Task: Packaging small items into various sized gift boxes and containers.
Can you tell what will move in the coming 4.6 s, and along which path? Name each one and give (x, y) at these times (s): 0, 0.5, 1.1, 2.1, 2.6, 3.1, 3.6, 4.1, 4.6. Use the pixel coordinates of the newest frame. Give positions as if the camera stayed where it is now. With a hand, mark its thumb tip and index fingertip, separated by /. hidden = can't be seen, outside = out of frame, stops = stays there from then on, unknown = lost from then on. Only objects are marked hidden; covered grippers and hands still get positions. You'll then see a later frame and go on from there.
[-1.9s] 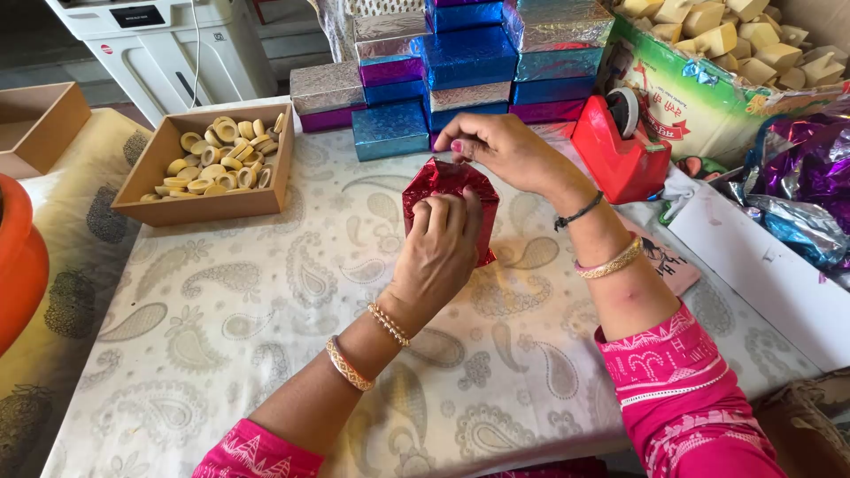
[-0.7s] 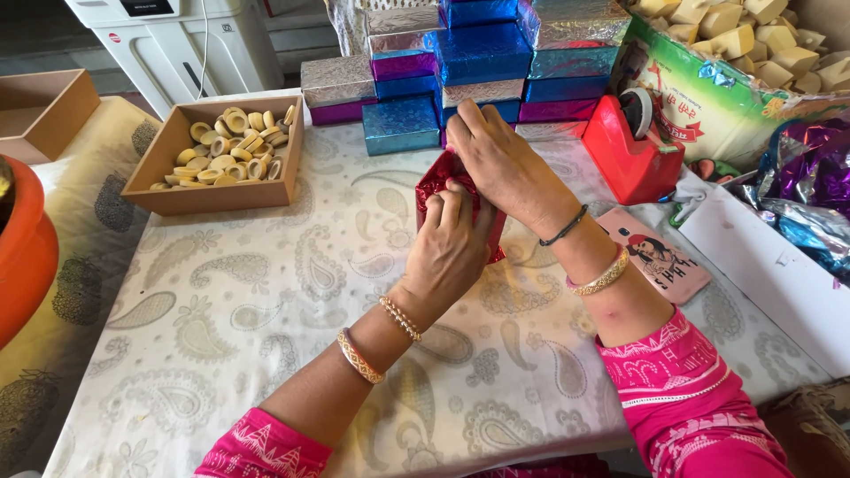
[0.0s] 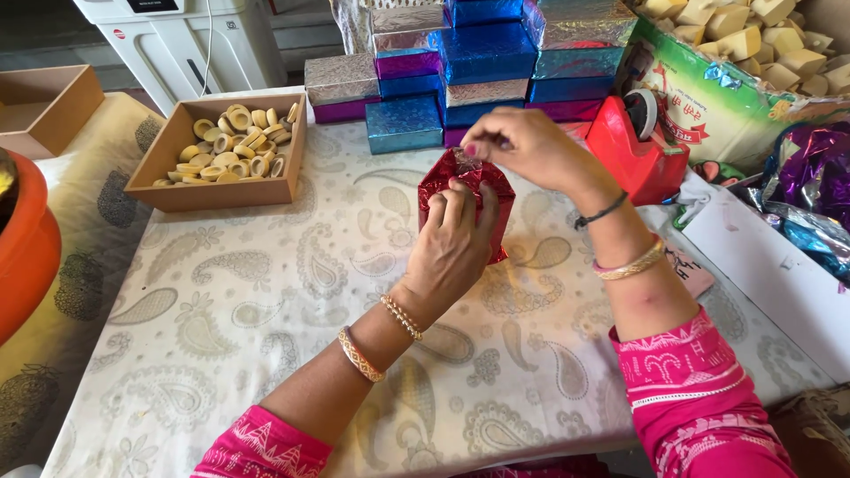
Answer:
red foil-wrapped gift box: (466, 204) (464, 205) (465, 204) (465, 204) (473, 225) stops
left hand: (487, 238)/(478, 182) (484, 235)/(477, 179) (486, 237)/(474, 184) (486, 235)/(476, 180) (446, 193)/(457, 156) (437, 171)/(435, 138) (442, 168)/(443, 155) (448, 168)/(450, 165) (450, 172)/(447, 162)
right hand: (465, 153)/(469, 143) (454, 150)/(462, 142) (478, 114)/(491, 112) (487, 157)/(492, 139) (484, 159)/(497, 143) (479, 162)/(479, 144) (478, 163)/(479, 149) (477, 163)/(480, 158) (475, 169)/(474, 161)

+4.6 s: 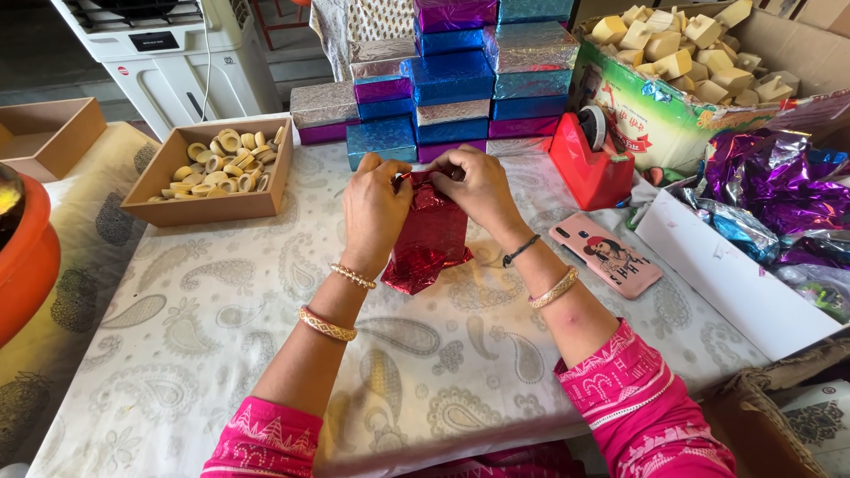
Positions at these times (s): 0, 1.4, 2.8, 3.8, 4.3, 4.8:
red foil-wrapped gift box: (428, 228) (429, 234) (424, 231) (413, 226) stops
left hand: (408, 179)/(405, 170) (405, 192)/(406, 187) (403, 214)/(422, 189) (395, 215)/(408, 184) stops
right hand: (432, 176)/(431, 169) (437, 187)/(439, 179) (446, 180)/(450, 171) (620, 136)/(624, 138) (619, 122)/(625, 124) (623, 151)/(634, 143)

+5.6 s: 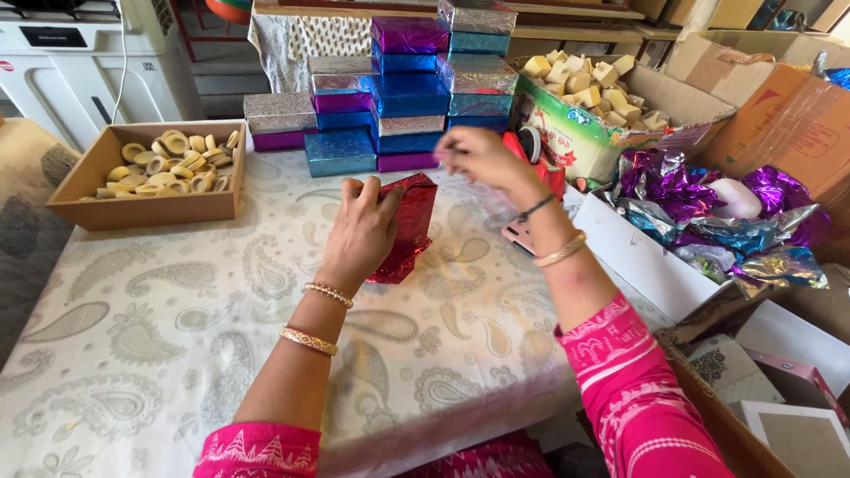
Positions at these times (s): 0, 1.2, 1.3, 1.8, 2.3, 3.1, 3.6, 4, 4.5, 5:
red foil-wrapped gift box: (405, 226) (409, 231) (410, 231) (409, 227) (410, 231) (315, 157) (370, 168) (386, 207) (395, 205) (396, 203)
piece of clear tape: (449, 149) (404, 183) (405, 182) (402, 177) hidden hidden hidden hidden hidden hidden
left hand: (391, 218)/(400, 187) (397, 215)/(400, 195) (397, 214)/(399, 196) (395, 212)/(398, 190) (397, 214)/(397, 190) (281, 180)/(267, 185) (366, 206)/(328, 194) (373, 204)/(363, 160) (387, 196)/(376, 158) (387, 197)/(379, 154)
right hand: (440, 149)/(441, 154) (407, 190)/(414, 171) (408, 191)/(414, 176) (425, 191)/(419, 174) (405, 184)/(414, 180) (350, 237)/(340, 219) (404, 179)/(400, 163) (414, 194)/(413, 168) (443, 163)/(423, 164) (420, 161)/(425, 159)

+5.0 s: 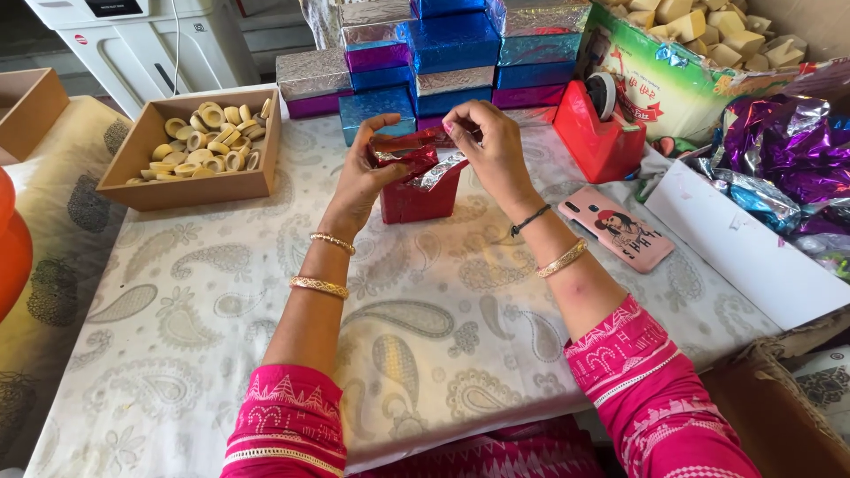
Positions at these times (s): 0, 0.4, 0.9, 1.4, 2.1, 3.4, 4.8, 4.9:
left hand: (408, 169)/(398, 119) (406, 162)/(401, 124) (407, 148)/(406, 141) (402, 138)/(404, 142) (389, 148)/(384, 145) (382, 146)/(385, 129) (398, 146)/(406, 137) (402, 154)/(412, 136)
right hand: (444, 126)/(451, 123) (447, 131)/(449, 123) (448, 182)/(449, 148) (429, 146)/(430, 135) (426, 148)/(429, 138) (426, 146)/(431, 135) (417, 148)/(426, 140) (416, 148)/(427, 141)

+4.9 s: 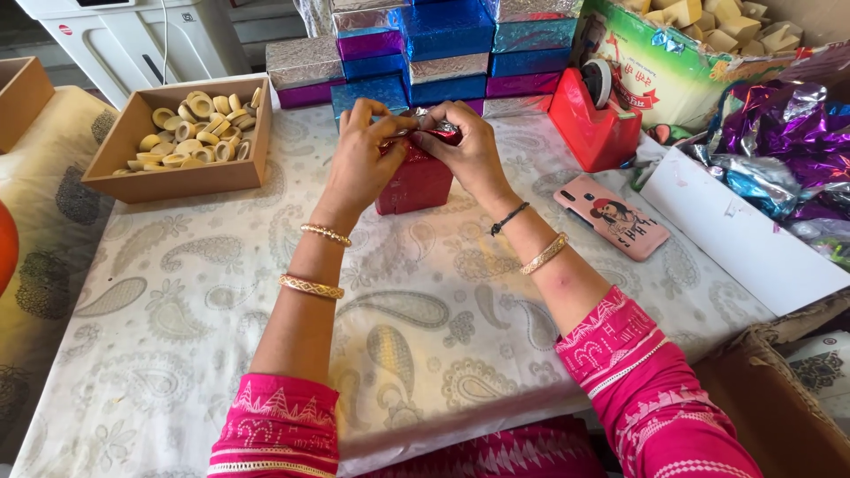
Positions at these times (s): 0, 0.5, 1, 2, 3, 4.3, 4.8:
left hand: (401, 143)/(412, 124) (388, 137)/(387, 131) (407, 141)/(407, 129) (384, 132)/(390, 104) (416, 130)/(388, 72) (436, 176)/(429, 132) (435, 177)/(427, 132)
right hand: (416, 136)/(427, 129) (416, 135)/(424, 130) (415, 138)/(418, 127) (423, 136)/(433, 114) (424, 138)/(427, 105) (452, 89)/(461, 81) (450, 82)/(459, 65)

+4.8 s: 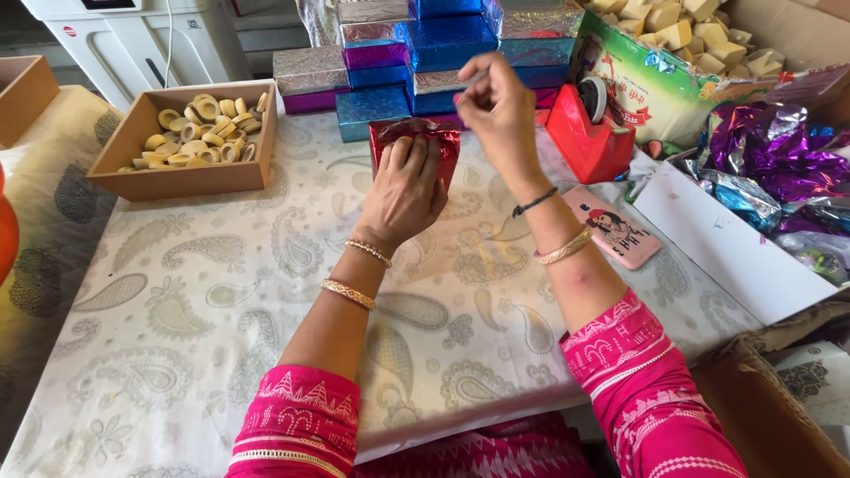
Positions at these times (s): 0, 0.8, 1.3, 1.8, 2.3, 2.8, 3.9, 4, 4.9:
right hand: (455, 93)/(463, 77) (463, 137)/(441, 119) (453, 120)/(449, 115) (442, 103)/(455, 103) (436, 93)/(451, 84) (437, 104)/(437, 82) (430, 130)/(428, 99) (433, 136)/(425, 103) (450, 127)/(438, 121)

